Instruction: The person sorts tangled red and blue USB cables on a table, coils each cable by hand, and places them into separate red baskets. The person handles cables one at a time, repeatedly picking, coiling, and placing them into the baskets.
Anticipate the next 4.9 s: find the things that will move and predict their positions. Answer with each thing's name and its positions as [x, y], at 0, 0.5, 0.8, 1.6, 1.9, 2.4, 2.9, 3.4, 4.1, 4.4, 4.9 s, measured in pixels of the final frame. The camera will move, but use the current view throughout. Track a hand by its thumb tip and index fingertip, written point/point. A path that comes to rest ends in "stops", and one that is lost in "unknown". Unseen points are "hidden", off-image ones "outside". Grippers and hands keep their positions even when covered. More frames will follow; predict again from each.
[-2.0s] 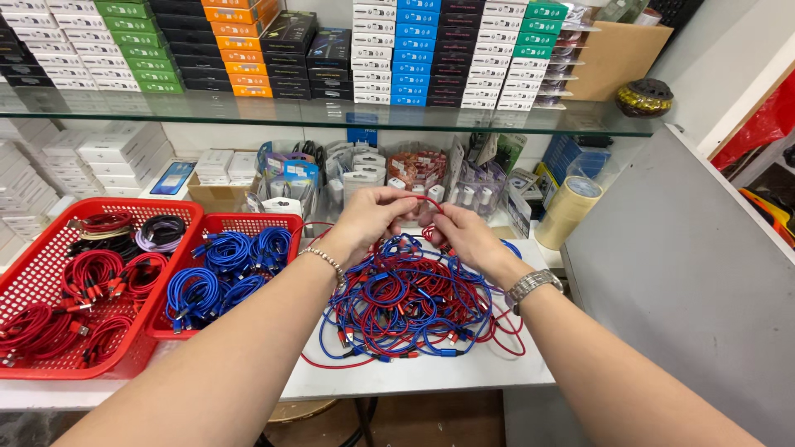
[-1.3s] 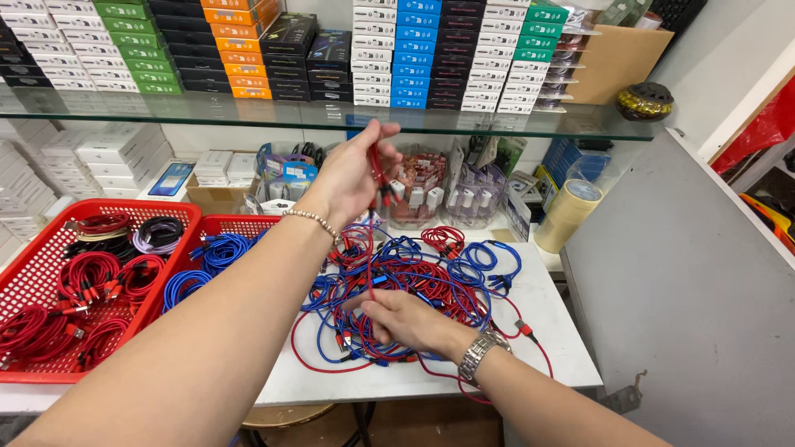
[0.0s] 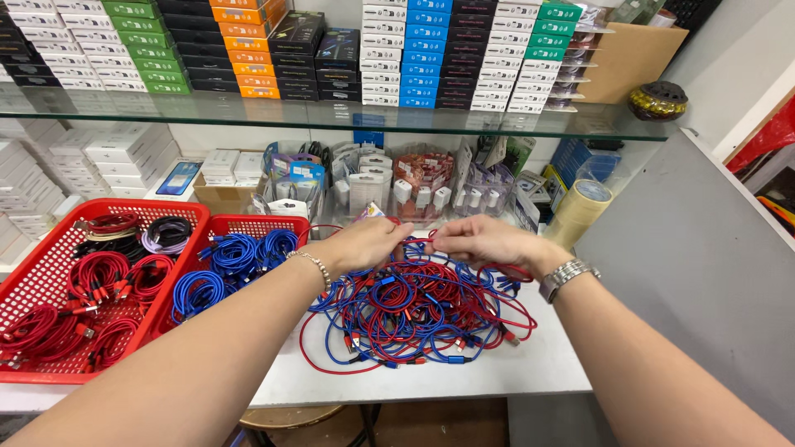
red braided USB cable: [420, 238] [411, 187] [399, 173] [370, 206] [336, 206] [408, 208] [379, 198] [439, 193] [420, 241] [427, 168] [416, 236]
left hand: [413, 228]/[394, 257] [379, 151]/[381, 158] [351, 147]/[354, 143] [267, 188]/[262, 178] [321, 186]/[330, 174] [386, 174]/[393, 180] [397, 205]/[393, 218] [435, 145]/[446, 162] [437, 220]/[423, 252] [423, 123]/[439, 130] [440, 213]/[429, 248]
right hand: [437, 247]/[430, 258] [471, 250]/[457, 255] [497, 210]/[491, 202] [523, 216]/[525, 222] [480, 300]/[474, 285] [463, 213]/[454, 223] [415, 250]/[401, 267] [483, 219]/[471, 227] [492, 226]/[481, 235] [461, 243]/[445, 252] [464, 229]/[452, 241]

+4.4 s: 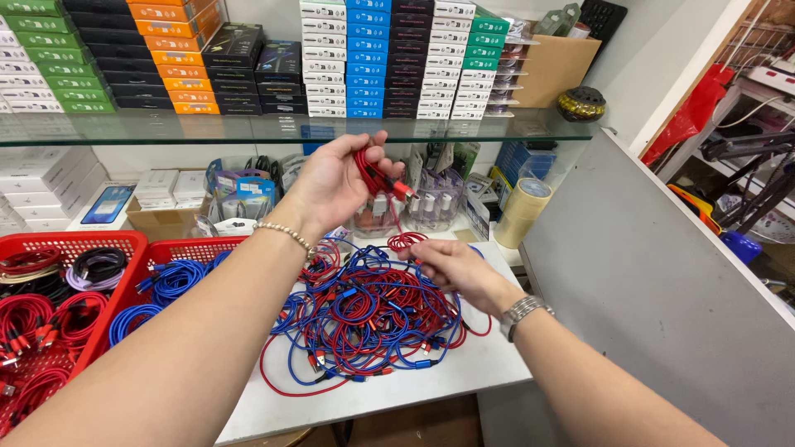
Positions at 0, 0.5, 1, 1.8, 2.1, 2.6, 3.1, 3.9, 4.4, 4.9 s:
red braided USB cable: [376, 180] [371, 248] [371, 239] [348, 219] [344, 223] [346, 223] [342, 234] [287, 262] [210, 285] [41, 350]
left hand: [369, 137]/[384, 143] [393, 223]/[384, 258] [373, 205]/[378, 218] [347, 222]/[348, 227] [342, 224]/[337, 231] [344, 233]/[344, 232] [345, 246]/[350, 229] [286, 260]/[274, 236] [188, 289]/[182, 284] [17, 370]/[0, 370]
right hand: [416, 251]/[401, 260] [417, 237]/[407, 249] [391, 231]/[379, 236] [368, 261]/[360, 250] [356, 261]/[358, 251] [356, 237]/[353, 238] [358, 235]/[354, 239] [307, 260]/[296, 265] [233, 275]/[223, 265] [69, 336]/[70, 328]

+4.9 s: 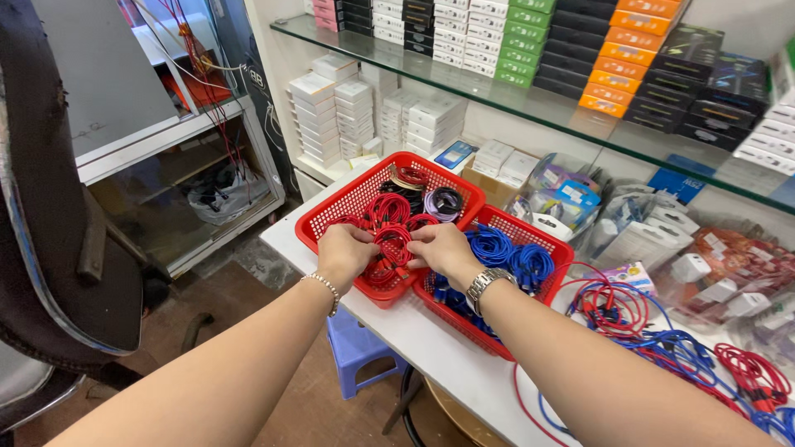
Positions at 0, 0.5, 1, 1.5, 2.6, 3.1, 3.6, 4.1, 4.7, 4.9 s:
red braided USB cable: [393, 246] [380, 259] stops
blue braided USB cable: hidden hidden hidden hidden [670, 283] [577, 210] [714, 305] [649, 265] [757, 290] outside
left hand: [377, 250]/[368, 243] [373, 257]/[365, 255] [459, 231]/[459, 231] [621, 346]/[612, 342] [659, 245]/[644, 266] [530, 173]/[549, 194] [718, 282]/[712, 311] [675, 220]/[686, 251] [633, 200]/[645, 219] outside
right hand: [410, 247]/[409, 240] [386, 260]/[391, 256] [468, 242]/[468, 237] [683, 387]/[678, 377] outside [763, 396]/[744, 411] [702, 323]/[691, 314] outside outside outside

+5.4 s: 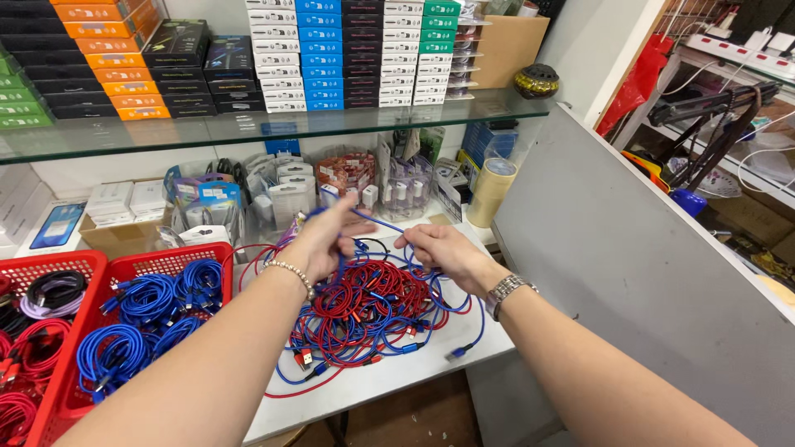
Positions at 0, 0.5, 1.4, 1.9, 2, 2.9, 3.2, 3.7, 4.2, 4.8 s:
blue braided USB cable: [360, 219] [295, 213] [320, 226] [317, 202] [321, 202] [322, 211] [313, 193] [322, 229] [308, 198] [323, 197]
left hand: [343, 197]/[360, 213] [263, 189]/[280, 193] [317, 206]/[328, 231] [300, 198]/[307, 227] [299, 202]/[309, 228] [313, 195]/[338, 221] [293, 148]/[321, 150] [323, 210]/[338, 242] [332, 189]/[339, 198] [316, 161]/[341, 170]
right hand: [405, 236]/[396, 252] [422, 276]/[429, 293] [411, 273]/[402, 294] [373, 189]/[369, 205] [385, 170]/[379, 182] [376, 156]/[373, 173] [336, 262]/[319, 274] [382, 179]/[378, 195] [326, 261]/[309, 283] [335, 260]/[319, 275]

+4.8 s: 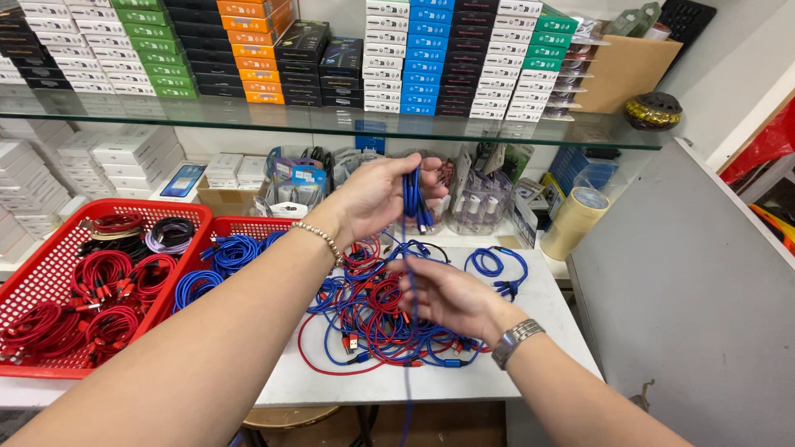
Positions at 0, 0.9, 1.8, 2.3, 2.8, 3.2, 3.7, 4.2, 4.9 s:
blue braided USB cable: [414, 196] [394, 187] [385, 219] [385, 217] [400, 243] [389, 239] [313, 240] [277, 236] [244, 240]
left hand: [415, 161]/[435, 173] [412, 180]/[420, 196] [392, 181]/[405, 196] [394, 200]/[397, 213] [413, 219]/[420, 239] [391, 239]/[396, 228] [315, 240]/[313, 228] [272, 235]/[279, 224] [225, 234]/[204, 222]
right hand: [412, 257]/[394, 268] [391, 277]/[374, 282] [388, 257]/[382, 259] [396, 233]/[398, 225] [413, 231]/[406, 237] [397, 232]/[391, 229] [318, 233]/[318, 237] [286, 238]/[278, 234] [257, 236]/[261, 226]

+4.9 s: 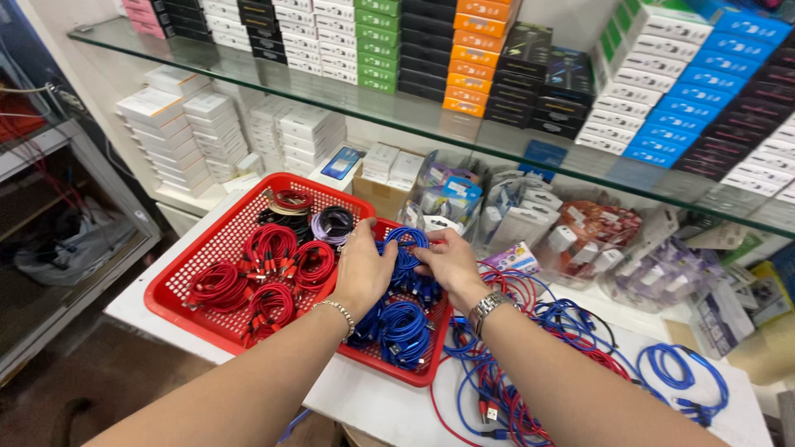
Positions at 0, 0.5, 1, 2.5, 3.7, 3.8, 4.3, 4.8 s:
blue braided USB cable: [405, 252] [393, 257] stops
red braided USB cable: hidden hidden hidden [591, 305] [596, 323] [602, 317] [713, 378] hidden
left hand: [392, 244]/[374, 224] [386, 269]/[382, 252] [543, 280]/[548, 267] [596, 312]/[586, 303] [585, 312]/[591, 317] [557, 291]/[559, 297] [479, 256]/[493, 263] [500, 310]/[497, 310]
right hand: [416, 249]/[420, 239] [405, 260]/[410, 246] [540, 280]/[542, 277] [586, 318]/[583, 320] [630, 318]/[617, 322] [662, 328]/[643, 332] outside [751, 407]/[778, 409]

